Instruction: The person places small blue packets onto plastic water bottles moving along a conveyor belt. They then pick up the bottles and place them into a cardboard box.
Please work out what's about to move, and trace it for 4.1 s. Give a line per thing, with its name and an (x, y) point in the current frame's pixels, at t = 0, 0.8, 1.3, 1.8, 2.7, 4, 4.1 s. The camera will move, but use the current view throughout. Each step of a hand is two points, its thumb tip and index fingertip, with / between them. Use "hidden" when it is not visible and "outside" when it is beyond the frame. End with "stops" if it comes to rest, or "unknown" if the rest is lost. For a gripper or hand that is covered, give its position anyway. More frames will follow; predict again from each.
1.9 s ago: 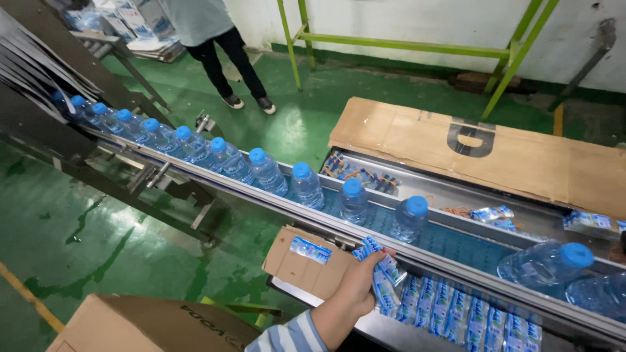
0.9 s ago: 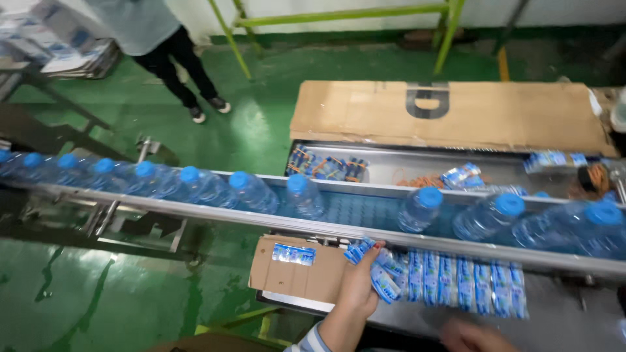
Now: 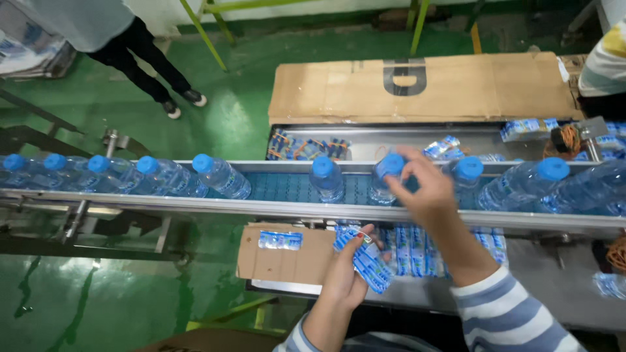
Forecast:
bunch of blue label sleeves: (364, 258) (348, 256) (389, 260) (392, 263) (434, 290) (424, 286) (421, 284)
blue label sleeve: hidden (359, 247) (499, 200) (426, 181) hidden hidden hidden
blue label sleeve: hidden hidden hidden hidden hidden (462, 272) (490, 258)
left hand: (364, 240)/(374, 231) (350, 236)/(348, 236) (384, 242)/(395, 238) (387, 240)/(398, 236) (455, 271)/(446, 261) (439, 265)/(442, 279) (434, 263)/(438, 262)
right hand: (391, 183)/(412, 191) (367, 252)/(366, 253) (521, 203)/(511, 219) (406, 203)/(453, 150) (458, 301)/(455, 290) (488, 283)/(483, 294) (521, 268)/(517, 266)

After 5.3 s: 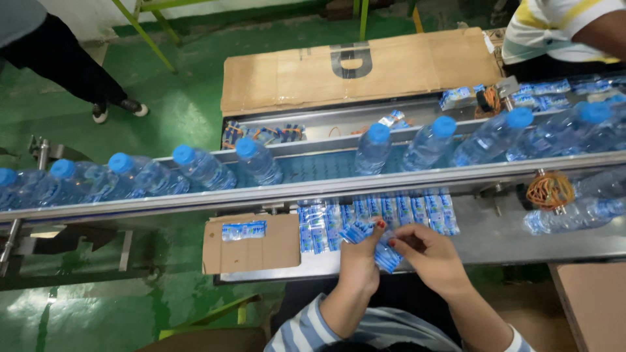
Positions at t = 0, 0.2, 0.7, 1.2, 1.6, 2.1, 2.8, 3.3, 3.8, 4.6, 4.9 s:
bunch of blue label sleeves: (377, 246) (385, 257) (363, 250) (353, 246) (344, 246) (354, 262) (349, 247) (343, 248) (325, 233) (229, 181) (266, 225)
blue label sleeve: (387, 241) (395, 245) (472, 125) (392, 153) hidden hidden hidden hidden hidden hidden hidden
blue label sleeve: hidden hidden hidden hidden hidden (373, 233) (380, 149) hidden hidden hidden hidden
blue label sleeve: hidden hidden hidden hidden hidden hidden hidden hidden (353, 231) (349, 157) hidden
left hand: (384, 229)/(377, 223) (389, 233)/(389, 234) (365, 223)/(366, 228) (348, 229)/(361, 225) (342, 228)/(347, 225) (357, 236)/(354, 246) (341, 218)/(360, 217) (336, 219)/(342, 221) (344, 222)/(345, 236) (261, 180)/(224, 181) (256, 216)/(259, 213)
right hand: (394, 247)/(393, 244) (404, 243)/(403, 240) (477, 132)/(483, 132) (384, 166)/(413, 126) (364, 220)/(383, 194) (388, 240)/(386, 236) (371, 170)/(396, 129) (328, 175)/(342, 124) (358, 236)/(361, 238) (338, 173)/(357, 136) (338, 211)/(353, 164)

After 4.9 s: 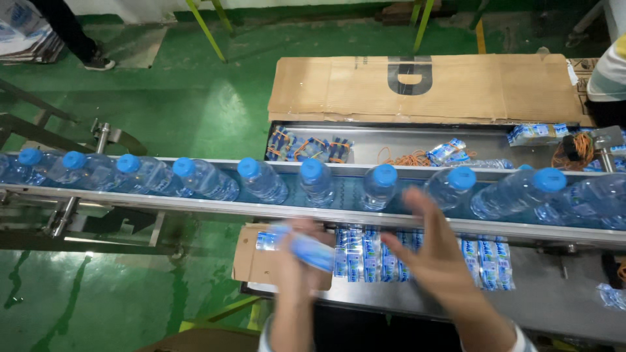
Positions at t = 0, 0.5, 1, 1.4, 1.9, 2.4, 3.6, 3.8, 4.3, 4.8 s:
bunch of blue label sleeves: (305, 247) (393, 284) (382, 279) (370, 258) (386, 285) (385, 278) (379, 284) (375, 281) (384, 277) (380, 290)
blue label sleeve: hidden (414, 267) (430, 187) hidden hidden hidden hidden hidden hidden hidden
blue label sleeve: hidden hidden hidden (392, 262) (519, 205) hidden hidden hidden hidden hidden
blue label sleeve: hidden hidden hidden hidden hidden hidden hidden hidden (401, 277) (547, 196)
left hand: (296, 236)/(299, 233) (392, 254)/(392, 260) (385, 252)/(384, 250) (386, 244)/(370, 250) (380, 255)/(397, 254) (381, 250)/(390, 254) (377, 259)/(390, 261) (370, 246)/(355, 269) (397, 266)/(374, 268) (381, 264)/(396, 267)
right hand: (385, 247)/(409, 200) (431, 277)/(426, 271) (416, 204)/(451, 171) (396, 273)/(402, 254) (533, 216)/(528, 218) (418, 221)/(468, 165) (434, 205)/(479, 167) (408, 216)/(459, 165) (412, 280)/(411, 278) (540, 211)/(535, 214)

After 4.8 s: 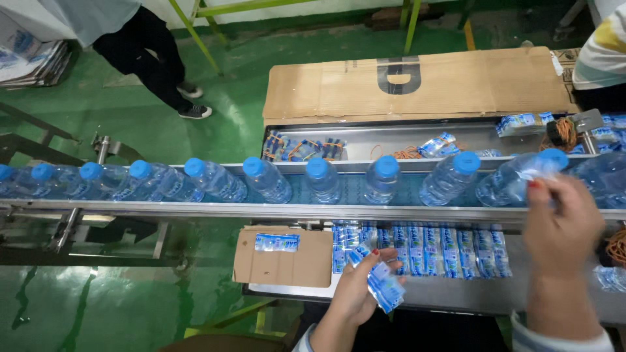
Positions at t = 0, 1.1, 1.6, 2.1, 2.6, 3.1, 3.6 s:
blue label sleeve: hidden (430, 259) (456, 210) (485, 153) (410, 180) hidden hidden
blue label sleeve: hidden hidden hidden hidden hidden (401, 273) (457, 165)
left hand: (380, 256)/(395, 258) (384, 256)/(385, 269) (374, 255)/(389, 258) (375, 255)/(391, 259) (379, 262)/(392, 265) (390, 265)/(385, 275) (370, 262)/(389, 264)
right hand: (527, 192)/(523, 196) (455, 255)/(444, 263) unknown

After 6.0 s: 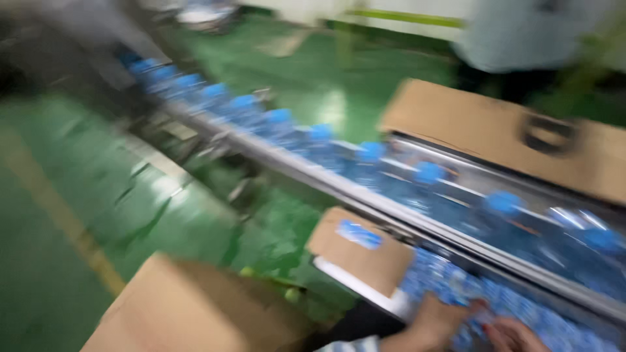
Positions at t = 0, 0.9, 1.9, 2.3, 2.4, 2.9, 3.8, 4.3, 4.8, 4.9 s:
bunch of blue label sleeves: (468, 315) (439, 309) (448, 318) (450, 323) (447, 323) (445, 320) (430, 304) (422, 301) (436, 309) (431, 304)
blue label sleeve: hidden hidden hidden hidden hidden (537, 302) (455, 206) hidden hidden hidden
blue label sleeve: hidden hidden hidden hidden hidden hidden hidden (439, 307) (513, 210) (495, 210)
left hand: (486, 313)/(480, 304) (448, 289)/(460, 298) (451, 295)/(461, 300) (457, 300)/(470, 308) (455, 301)/(465, 308) (454, 298)/(464, 298) (433, 285)/(442, 286) (436, 292)/(435, 284) (438, 288)/(452, 289) (432, 283)/(445, 282)
right hand: (487, 336)/(490, 327) (504, 259)/(569, 228) (559, 266)/(622, 257) (505, 248)/(559, 215) (500, 253)/(570, 217) (559, 334)/(555, 320) (437, 222)/(475, 179) (447, 320)/(443, 317) (498, 231)/(527, 238) (479, 225)/(515, 204)

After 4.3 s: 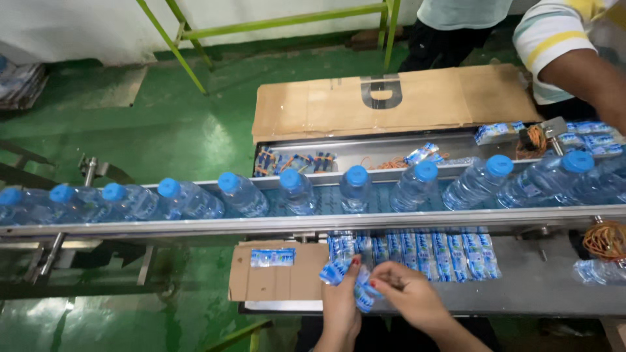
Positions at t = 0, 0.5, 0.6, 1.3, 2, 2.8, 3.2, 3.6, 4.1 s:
bunch of blue label sleeves: (352, 283) (364, 284) (358, 283) (342, 279) (321, 269) (323, 274) (346, 276) (339, 274) (346, 268)
blue label sleeve: (366, 281) (377, 170) (365, 177) hidden hidden hidden hidden hidden hidden
blue label sleeve: hidden hidden hidden hidden hidden (329, 266) (399, 157) hidden hidden
left hand: (359, 268)/(356, 261) (357, 265)/(368, 259) (350, 264)/(361, 256) (336, 263)/(345, 255) (310, 257)/(323, 243) (318, 259)/(315, 257) (338, 254)/(349, 249) (332, 256)/(340, 251) (349, 255)/(346, 252)
right hand: (374, 289)/(371, 288) (375, 193)/(396, 189) (360, 196)/(376, 166) (303, 206)/(314, 159) (343, 180)/(342, 183) (331, 268)/(333, 270) (408, 176)/(414, 183) (357, 218)/(392, 166) (365, 273)/(364, 272)

